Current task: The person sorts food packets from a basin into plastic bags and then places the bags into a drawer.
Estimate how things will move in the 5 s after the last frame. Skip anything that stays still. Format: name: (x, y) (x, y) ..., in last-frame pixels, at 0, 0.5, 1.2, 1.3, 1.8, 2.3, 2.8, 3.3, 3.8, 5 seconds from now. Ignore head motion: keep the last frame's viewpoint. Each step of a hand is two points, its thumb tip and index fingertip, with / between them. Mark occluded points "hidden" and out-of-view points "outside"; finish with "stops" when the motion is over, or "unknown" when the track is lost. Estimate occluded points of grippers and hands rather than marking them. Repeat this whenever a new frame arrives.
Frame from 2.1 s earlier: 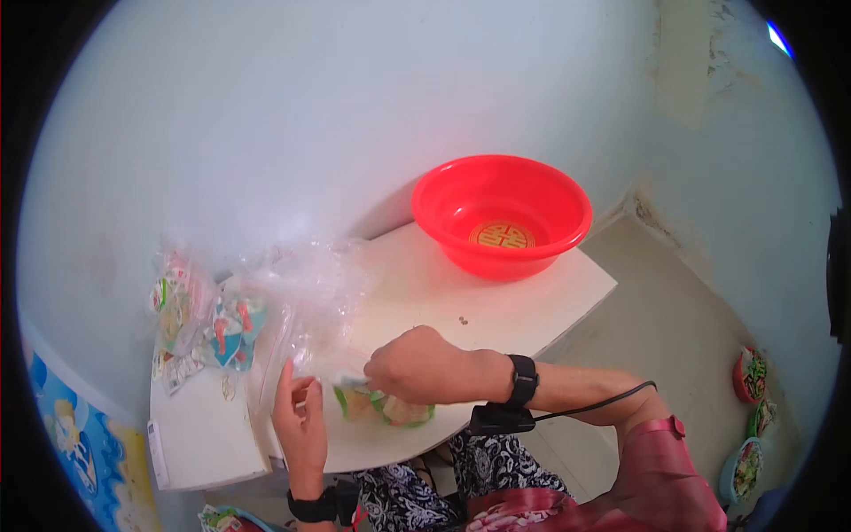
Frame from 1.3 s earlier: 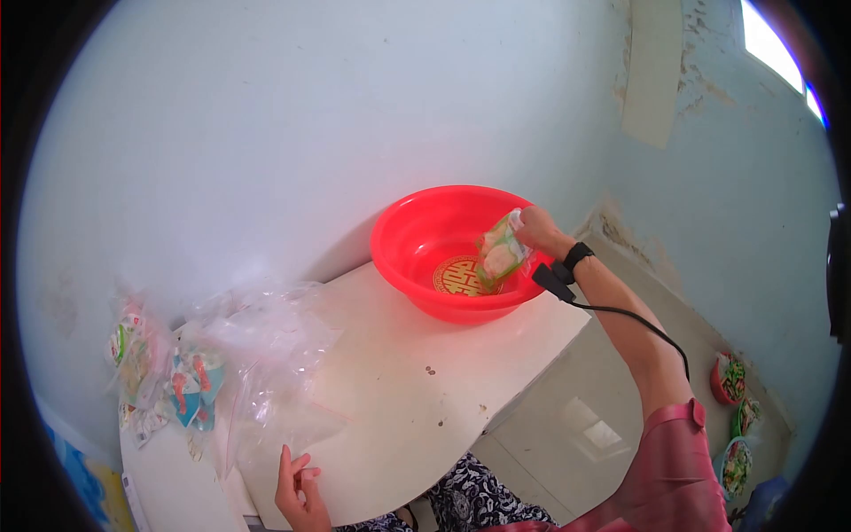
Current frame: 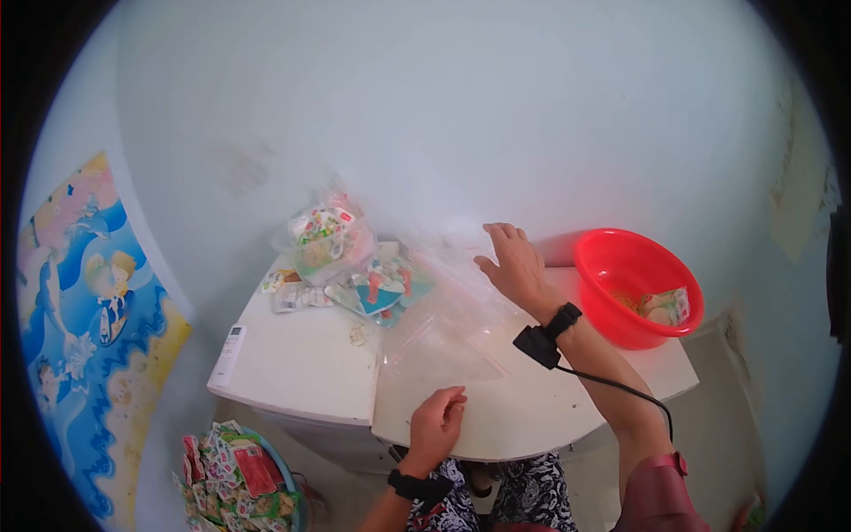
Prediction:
clear zip bag: (472, 286) (472, 286) (551, 266) (563, 287) (561, 350) (500, 409) (441, 416) (468, 396) (483, 400) (520, 388)
left hand: (457, 406)/(461, 389) (462, 403)/(464, 389) (461, 402)/(460, 388) (473, 399)/(466, 381) (545, 400)/(539, 351) (500, 407)/(502, 400) (432, 427)/(435, 427) (482, 425)/(472, 404) (491, 419)/(487, 413) (318, 485)/(315, 481)
right hand: (485, 253)/(490, 244) (490, 267)/(503, 220) (608, 241)/(594, 243) (628, 276)/(612, 273) (633, 348)/(625, 341) (555, 455)/(547, 445) (529, 374)/(525, 351) (493, 442)/(500, 413) (524, 410)/(521, 405) (607, 384)/(606, 368)

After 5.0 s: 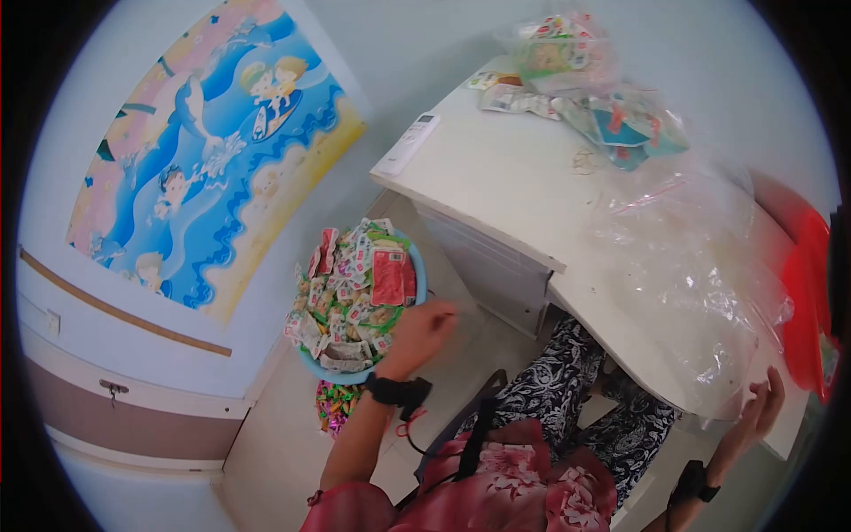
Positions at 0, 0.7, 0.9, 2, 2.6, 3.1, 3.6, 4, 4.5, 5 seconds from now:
green snack packet: hidden hidden (330, 307) (581, 418) (661, 425) (674, 345) (688, 304) stops
green snack packet: hidden (402, 323) (402, 323) (406, 322) (520, 323) (620, 295) (642, 279) stops
left hand: (453, 319)/(451, 313) (357, 308)/(348, 307) (340, 304)/(335, 301) (416, 335)/(403, 310) (528, 337)/(527, 312) (637, 300)/(634, 274) (602, 319)/(611, 288) (361, 307)/(360, 301) (344, 311)/(313, 291) (341, 310)/(329, 288)
right hand: (765, 388)/(773, 369) (775, 434)/(785, 412) (753, 443)/(767, 420) (595, 417)/(591, 418) (685, 422)/(684, 418) (695, 350)/(695, 338) (701, 310)/(709, 293) (702, 325)/(724, 300) (714, 327)/(725, 308) (720, 332)/(727, 316)

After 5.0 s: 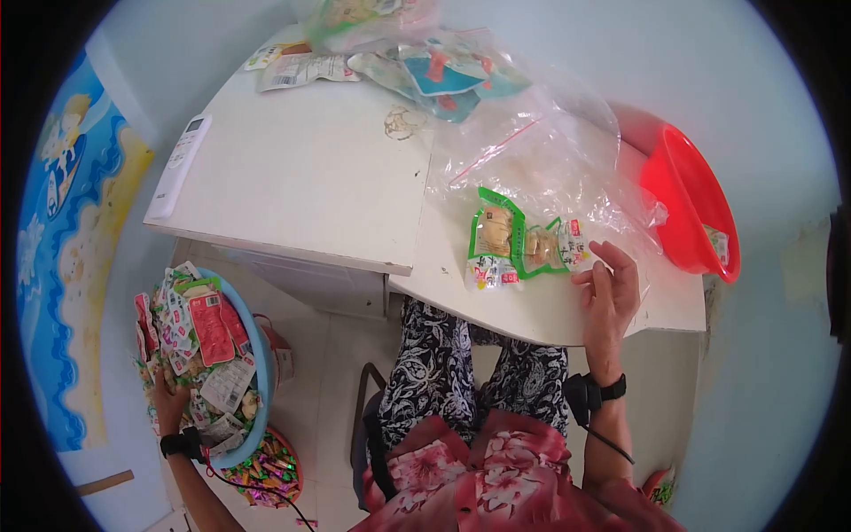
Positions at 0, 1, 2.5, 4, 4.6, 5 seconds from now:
green snack packet: hidden (144, 335) (508, 214) stops
green snack packet: hidden (172, 352) (526, 292) stops
wooden drawer with white front: hidden hidden hidden (546, 350) (519, 403) (540, 392)
left hand: (188, 386)/(165, 365) (154, 343)/(151, 332) (451, 352)/(450, 343) (402, 345)/(408, 336) (373, 390)/(383, 382) (313, 379)/(318, 369)
right hand: (602, 265)/(604, 247) (606, 266)/(606, 247) (607, 343)/(598, 334) (592, 362)/(586, 357) (597, 393)/(579, 387) (597, 406)/(599, 396)

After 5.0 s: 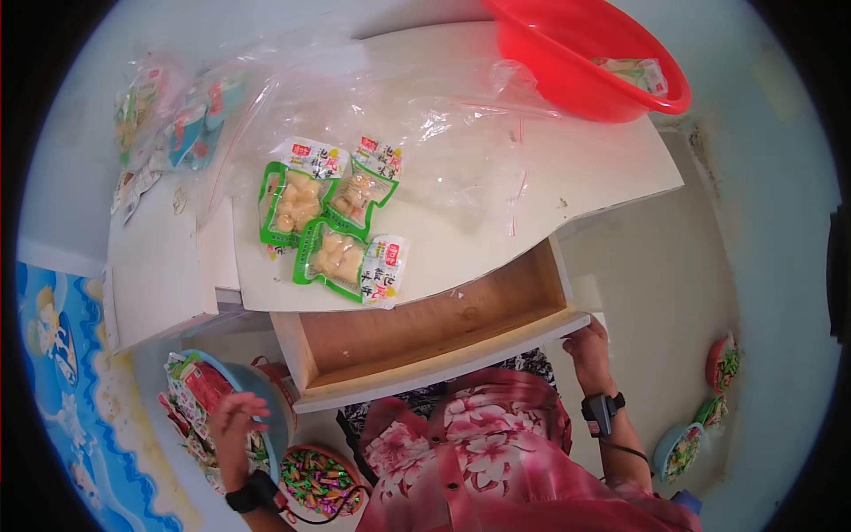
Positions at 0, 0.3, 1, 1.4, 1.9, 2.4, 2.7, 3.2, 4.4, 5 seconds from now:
bunch of clear plastic bags: (306, 77) (306, 77) (306, 77) (306, 77) (306, 77) (324, 69) (317, 12) outside (418, 329) (380, 332)
left hand: (245, 407)/(250, 397) (163, 348)/(167, 343) (115, 172)/(109, 176) (245, 21)/(226, 8) (308, 82)/(295, 35) (294, 96)/(291, 78) (293, 33)/(294, 23) outside (423, 362)/(423, 333) (411, 378)/(414, 329)
right hand: (573, 326)/(570, 313) (621, 307)/(619, 300) (533, 317)/(524, 313) (536, 313)/(525, 309) (535, 306)/(531, 299) (526, 303)/(528, 291) (528, 309)/(531, 298) (530, 313)/(530, 307) (527, 354)/(518, 341) (449, 322)/(433, 296)

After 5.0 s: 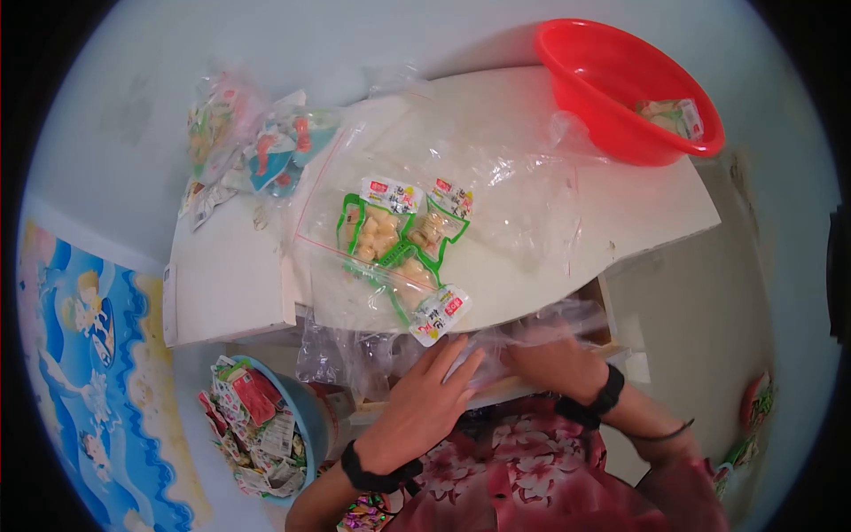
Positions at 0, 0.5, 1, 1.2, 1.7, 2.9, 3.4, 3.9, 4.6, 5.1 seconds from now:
bunch of clear plastic bags: (445, 352) (453, 360) (467, 361) (462, 355) (475, 343) stops
zip bag of teal snack packets: (283, 149) (283, 149) (283, 149) (283, 149) (283, 149) (303, 135) (222, 131) (219, 264) stops
small clear zip bag: (394, 80) (394, 80) (394, 80) (394, 80) (394, 80) (394, 80) (394, 80) (389, 75) (372, 60) (405, 120)
left hand: (470, 395)/(478, 350) (345, 361)/(298, 329) (435, 417)/(442, 408) (439, 383)/(443, 368) (432, 379)/(453, 352) (286, 185)/(256, 132) (125, 160)/(141, 147) (165, 288)/(170, 274) (176, 295)/(175, 285) (177, 293)/(178, 283)
right hand: (506, 348)/(493, 324) (523, 365)/(510, 341) (538, 387)/(497, 359) (538, 365)/(492, 340) (381, 124)/(346, 105) (324, 77)/(319, 70) (292, 4)/(292, 3) (415, 76)/(402, 63) (399, 51)/(396, 50) (443, 151)/(428, 119)

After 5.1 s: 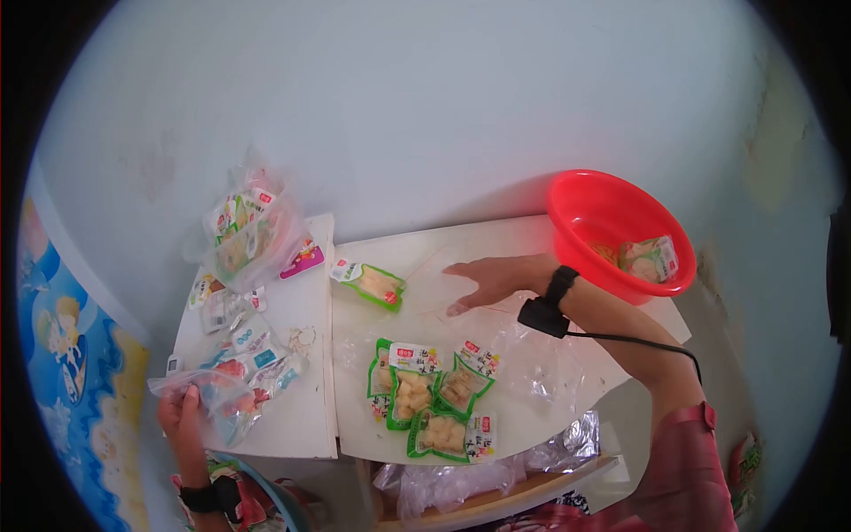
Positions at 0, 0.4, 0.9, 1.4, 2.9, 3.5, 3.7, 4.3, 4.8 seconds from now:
clear zip bag: (532, 372) (532, 372) (532, 372) (540, 387) (541, 452) hidden hidden hidden hidden
bunch of clear plastic bags: (479, 475) (479, 475) (479, 475) (479, 475) (469, 476) (479, 472) (455, 475) (461, 480) (454, 478)
small clear zip bag: (432, 273) (437, 300) (512, 233) (516, 355) (544, 454) hidden hidden hidden hidden
left hand: (188, 391)/(189, 381) (183, 391)/(172, 375) (175, 444)/(145, 419) (409, 497)/(416, 471) (536, 486)/(524, 461) (515, 507)/(518, 477) (506, 521)/(507, 488) (459, 506)/(454, 479) (468, 515)/(478, 486)
right hand: (465, 308)/(450, 273) (479, 326)/(454, 309) (533, 266)/(524, 244) (538, 373)/(522, 355) (534, 454)/(524, 433) (543, 481)/(538, 467) (534, 464)/(521, 450) (433, 322)/(450, 304) (422, 277)/(433, 272)

